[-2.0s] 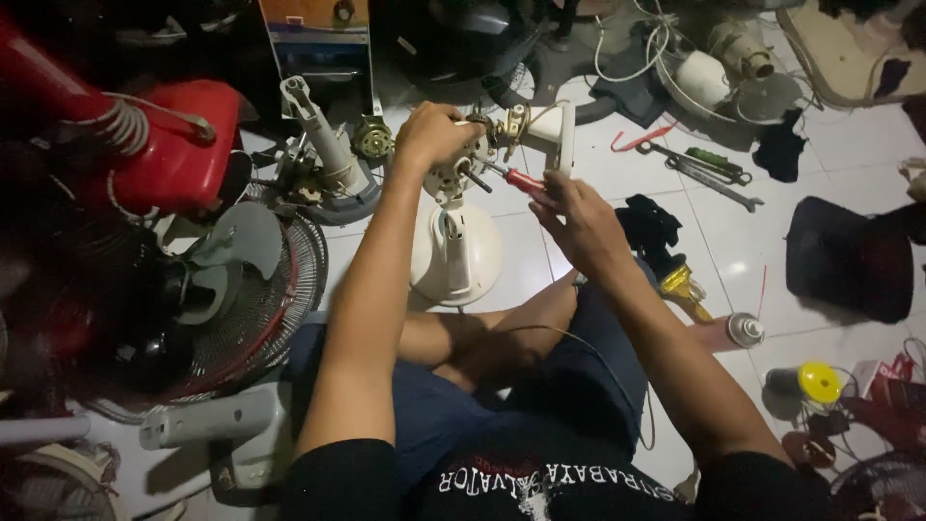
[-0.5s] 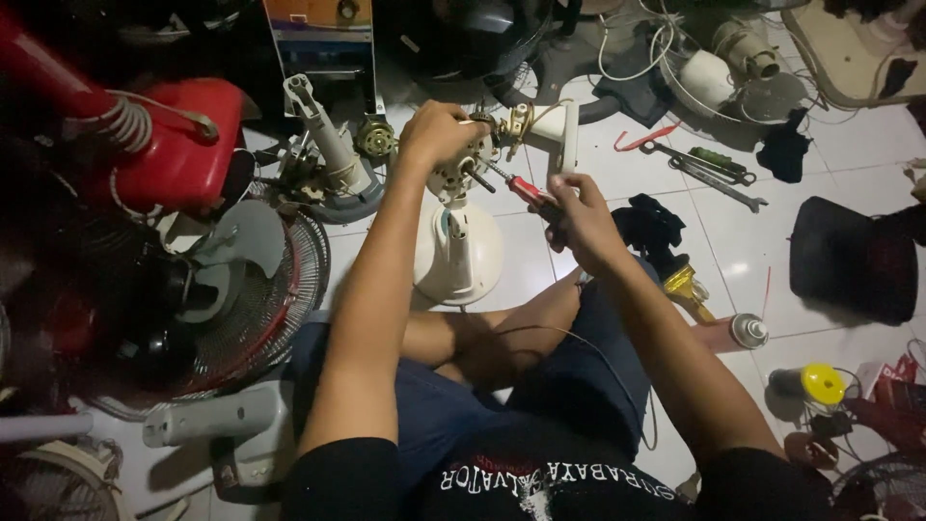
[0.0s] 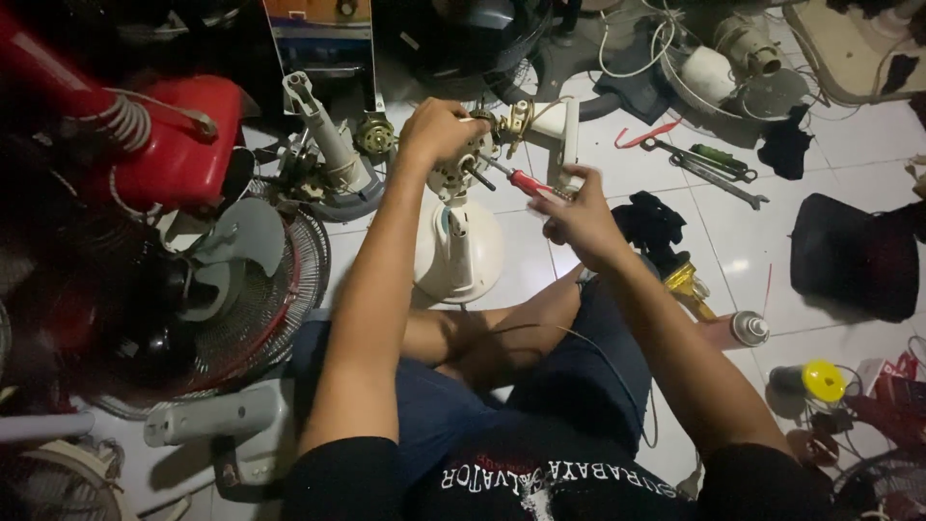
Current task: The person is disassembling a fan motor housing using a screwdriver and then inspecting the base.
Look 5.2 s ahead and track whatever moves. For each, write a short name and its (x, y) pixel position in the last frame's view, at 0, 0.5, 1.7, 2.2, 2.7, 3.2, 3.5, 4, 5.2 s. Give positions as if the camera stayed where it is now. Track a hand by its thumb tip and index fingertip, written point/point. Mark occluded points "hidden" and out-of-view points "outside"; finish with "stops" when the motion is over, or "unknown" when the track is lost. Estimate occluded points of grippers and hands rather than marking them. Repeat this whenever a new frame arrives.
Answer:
left hand: (485, 136)/(468, 134) (481, 134)/(468, 131) (484, 134)/(467, 127) (483, 133)/(466, 126) (483, 135)/(466, 131) (487, 133)/(470, 128) (489, 136)/(471, 132) (491, 135)/(470, 128) (472, 120)/(479, 136)
right hand: (530, 199)/(567, 169) (530, 220)/(559, 175) (537, 228)/(542, 186) (537, 222)/(543, 176) (526, 215)/(535, 194) (545, 184)/(533, 202) (534, 208)/(531, 194) (542, 192)/(529, 199) (530, 204)/(529, 180)

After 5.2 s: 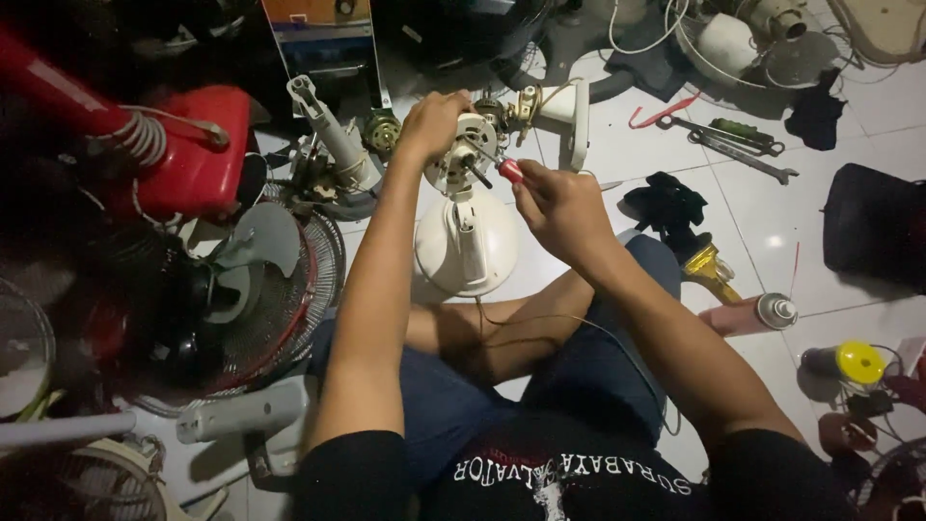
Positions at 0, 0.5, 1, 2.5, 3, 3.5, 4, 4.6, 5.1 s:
red flag-pattern screwdriver: (509, 169) (500, 168) (493, 163) (478, 202) (476, 202) (471, 201) (468, 198) (475, 205) (469, 198)
right hand: (522, 188)/(520, 163) (514, 186)/(512, 161) (505, 182)/(499, 159) (491, 226)/(490, 198) (487, 225)/(488, 199) (484, 231)/(477, 199) (489, 225)/(475, 195) (486, 231)/(488, 201) (486, 226)/(472, 194)

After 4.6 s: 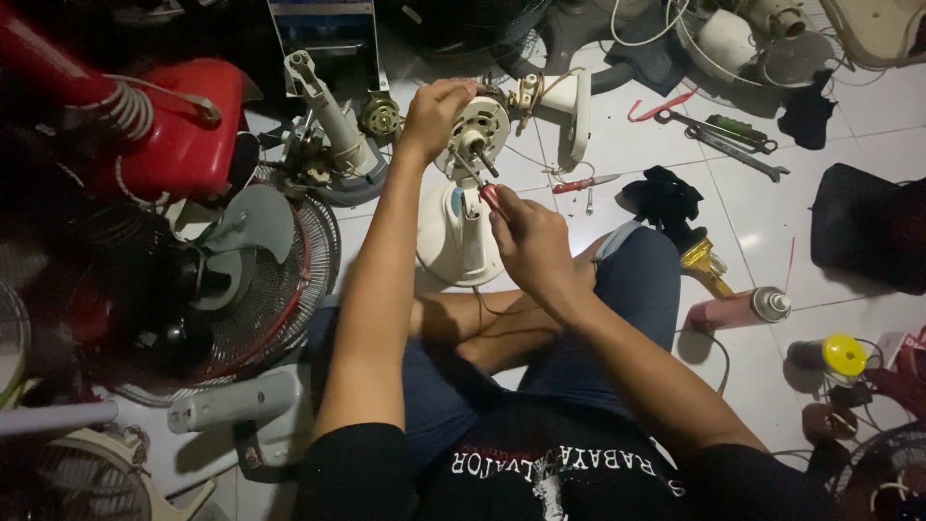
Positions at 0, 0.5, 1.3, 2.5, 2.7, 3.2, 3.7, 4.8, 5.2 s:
red flag-pattern screwdriver: (488, 192) (483, 185) (492, 189) (443, 212) (431, 208) (385, 180) (379, 174) (376, 169) (382, 174)
white fan with exposed motor housing: (473, 140) (472, 142) (473, 140) (462, 145) (459, 147) (451, 146) stops
left hand: (466, 92)/(481, 91) (467, 92)/(481, 92) (468, 90)/(481, 90) (446, 214)/(448, 225) (435, 214)/(444, 218) (378, 204)/(380, 170) (364, 189)/(366, 167) (361, 195)/(357, 166) (365, 186)/(365, 186)
right hand: (499, 219)/(501, 189) (499, 215)/(487, 181) (507, 220)/(512, 187) (433, 249)/(443, 234) (475, 142)/(487, 147) (450, 132)/(446, 93) stops

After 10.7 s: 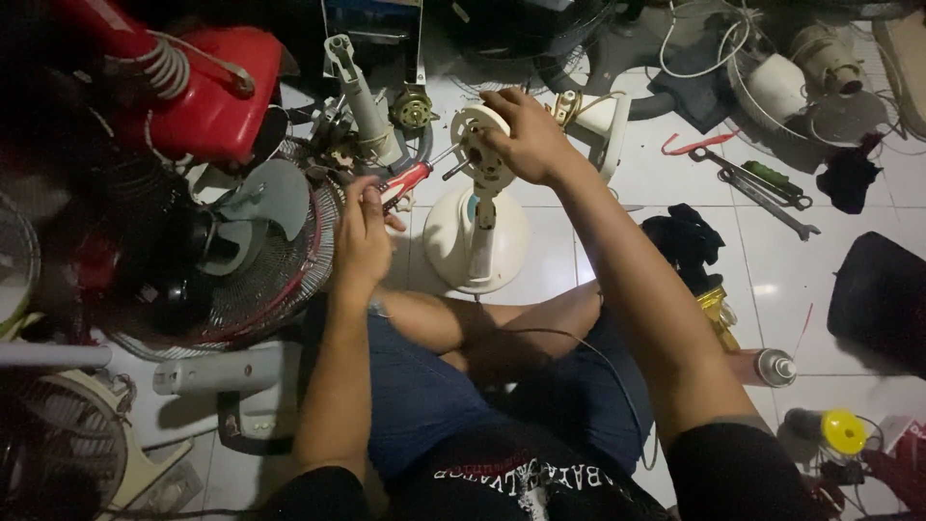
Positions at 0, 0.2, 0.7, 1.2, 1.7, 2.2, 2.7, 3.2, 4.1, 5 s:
left hand: (372, 192)/(381, 180) (382, 208)/(386, 172) (370, 185)/(365, 170) (382, 186)/(355, 158) (378, 181)/(359, 158) (380, 182)/(388, 177) (400, 196)/(370, 151) (403, 207)/(357, 139) (354, 179)/(380, 183) (394, 198)/(370, 152)

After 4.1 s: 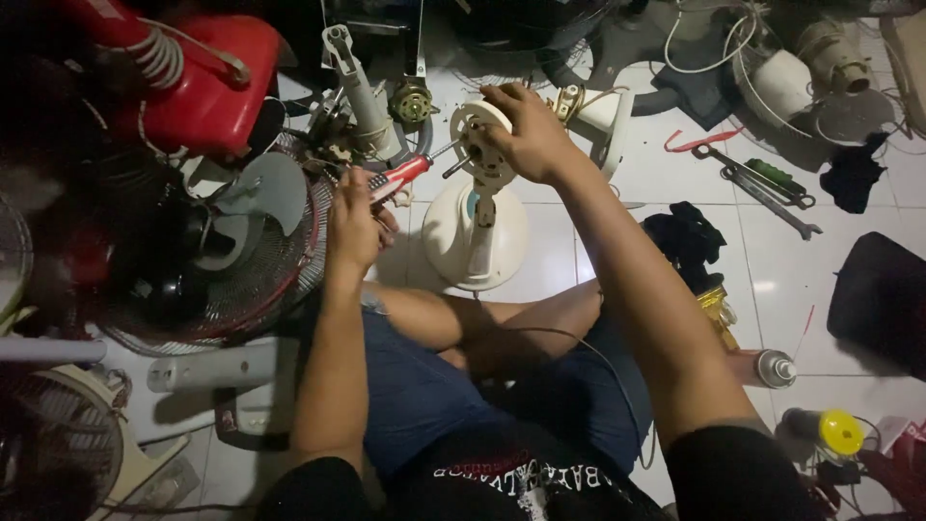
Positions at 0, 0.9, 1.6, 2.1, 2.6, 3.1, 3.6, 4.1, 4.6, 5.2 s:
left hand: (351, 175)/(378, 179) (392, 195)/(368, 148) (403, 185)/(397, 181) (407, 194)/(403, 178) (414, 187)/(401, 174) (400, 186)/(393, 158) (403, 180)/(397, 169) (409, 176)/(401, 174) (413, 178)/(404, 167) (412, 176)/(397, 167)

